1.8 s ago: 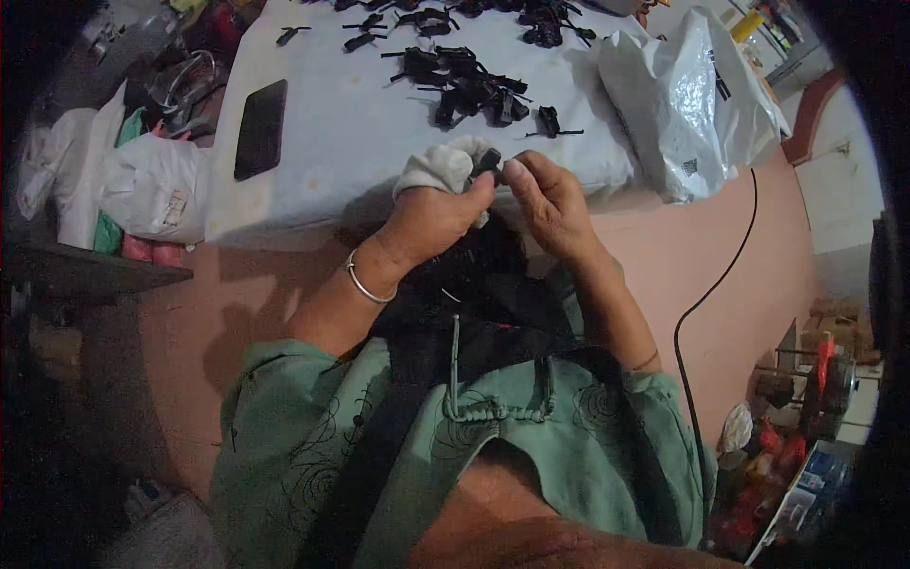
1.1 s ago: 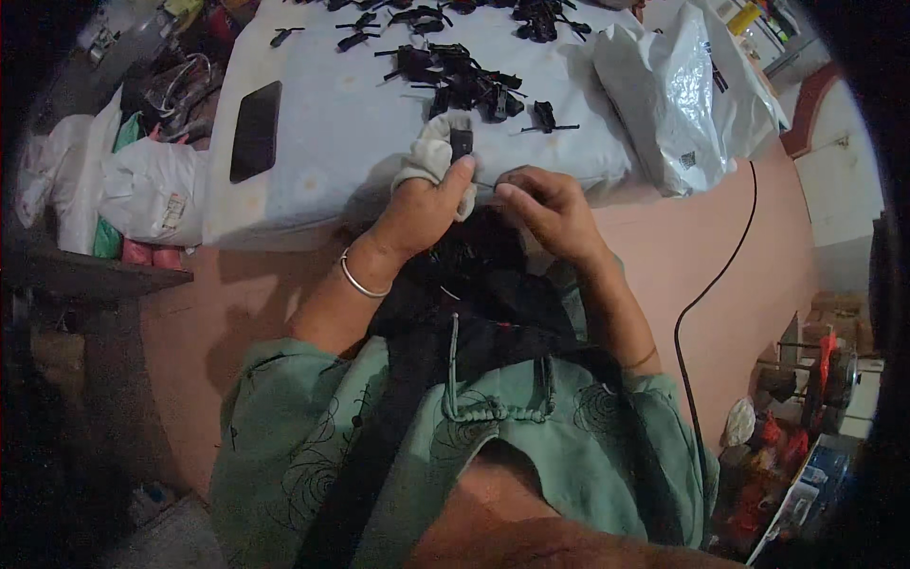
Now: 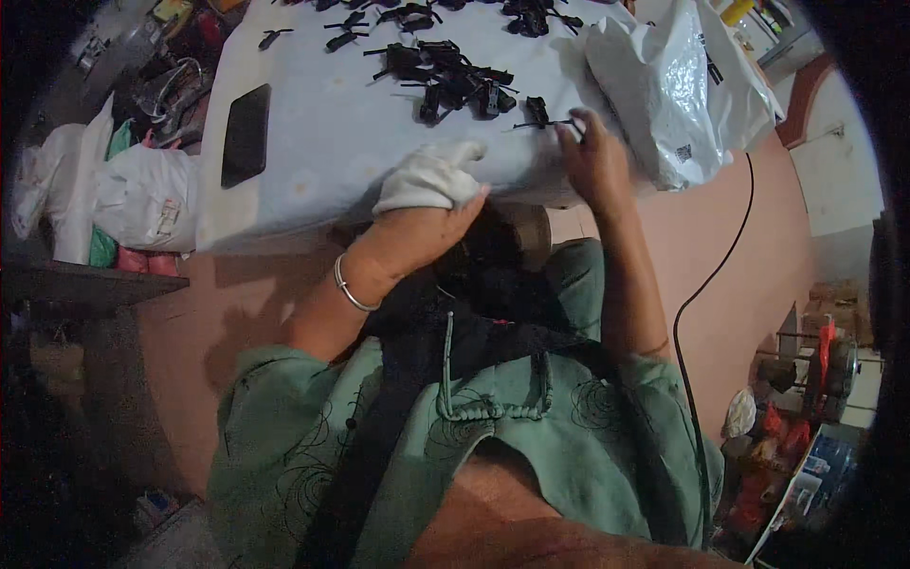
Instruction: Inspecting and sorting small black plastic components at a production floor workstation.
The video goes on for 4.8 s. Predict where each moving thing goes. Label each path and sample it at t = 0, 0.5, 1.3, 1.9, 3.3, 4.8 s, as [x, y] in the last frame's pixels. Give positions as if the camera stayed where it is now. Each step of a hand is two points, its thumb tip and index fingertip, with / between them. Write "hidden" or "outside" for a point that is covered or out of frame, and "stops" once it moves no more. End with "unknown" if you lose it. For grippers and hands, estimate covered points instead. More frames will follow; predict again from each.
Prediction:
white cloth: [431, 178] [449, 156] [442, 183] [430, 176] [434, 189] [423, 159]
black plastic component: [537, 112] [498, 147] [486, 165] [474, 160] [471, 181] [459, 156]
left hand: [481, 190]/[480, 172] [493, 158]/[490, 125] [486, 184]/[486, 166] [476, 178]/[471, 159] [467, 199]/[472, 173] [466, 168]/[455, 136]
right hand: [557, 130]/[565, 128] [522, 190]/[521, 182] [485, 168]/[472, 183] [481, 169]/[468, 178] [467, 188]/[462, 201] [472, 198]/[482, 185]

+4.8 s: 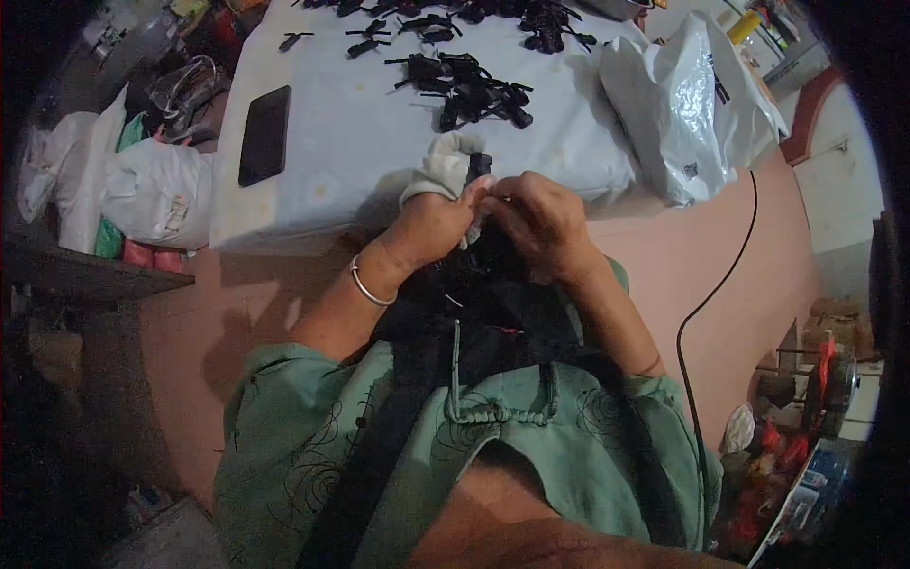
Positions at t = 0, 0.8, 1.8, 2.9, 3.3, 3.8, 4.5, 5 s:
white cloth: [442, 168] [443, 181] [440, 187] [451, 193] [450, 195] [450, 193] [467, 203] [461, 200]
black plastic component: [479, 166] [493, 179] [486, 176] [484, 189] hidden hidden hidden hidden
black plastic component: [520, 117] [520, 117] [520, 117] [520, 117] [520, 117] [523, 115] [499, 166] [502, 199]
left hand: [484, 179]/[475, 148] [486, 190]/[494, 166] [486, 196]/[487, 169] [483, 203]/[497, 187] [485, 203]/[484, 190] [490, 200]/[493, 171] [483, 161]/[507, 170] [505, 210]/[514, 202]
right hand: [490, 207]/[500, 195] [496, 186]/[505, 206] [493, 182]/[482, 199] [503, 176]/[506, 182] [485, 192]/[480, 207] [522, 125]/[540, 125] [523, 173]/[519, 154] [511, 186]/[523, 193]

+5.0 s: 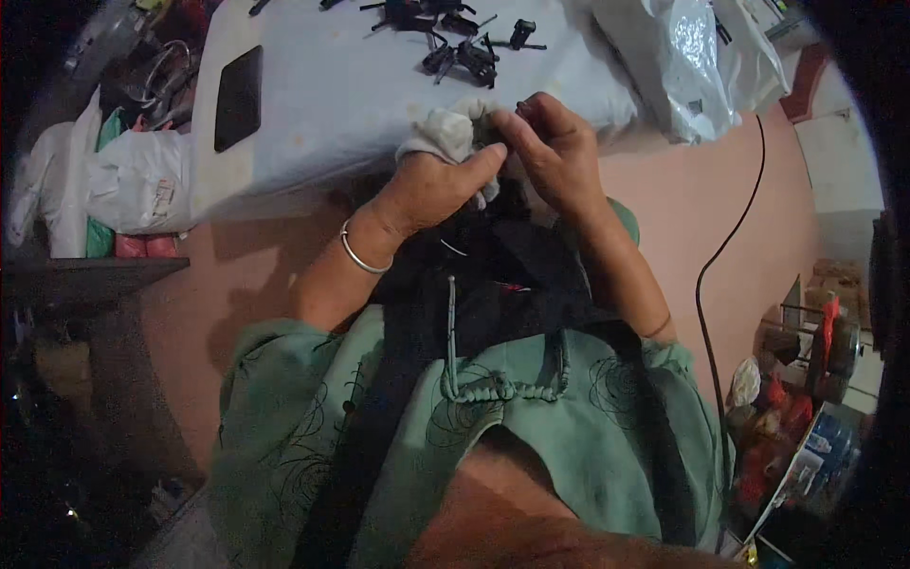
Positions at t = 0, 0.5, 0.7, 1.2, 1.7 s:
white cloth: [446, 137] [462, 174] [456, 168] [467, 161] [481, 170]
black plastic component: [491, 128] [512, 174] [509, 173] [511, 171] hidden
left hand: [496, 144]/[505, 135] [501, 178]/[505, 154] [508, 185]/[501, 163] [507, 173]/[520, 154] [512, 191]/[521, 177]
right hand: [501, 119]/[514, 127] [505, 166]/[494, 176] [517, 168]/[507, 169] [521, 184]/[515, 180] [522, 177]/[519, 188]

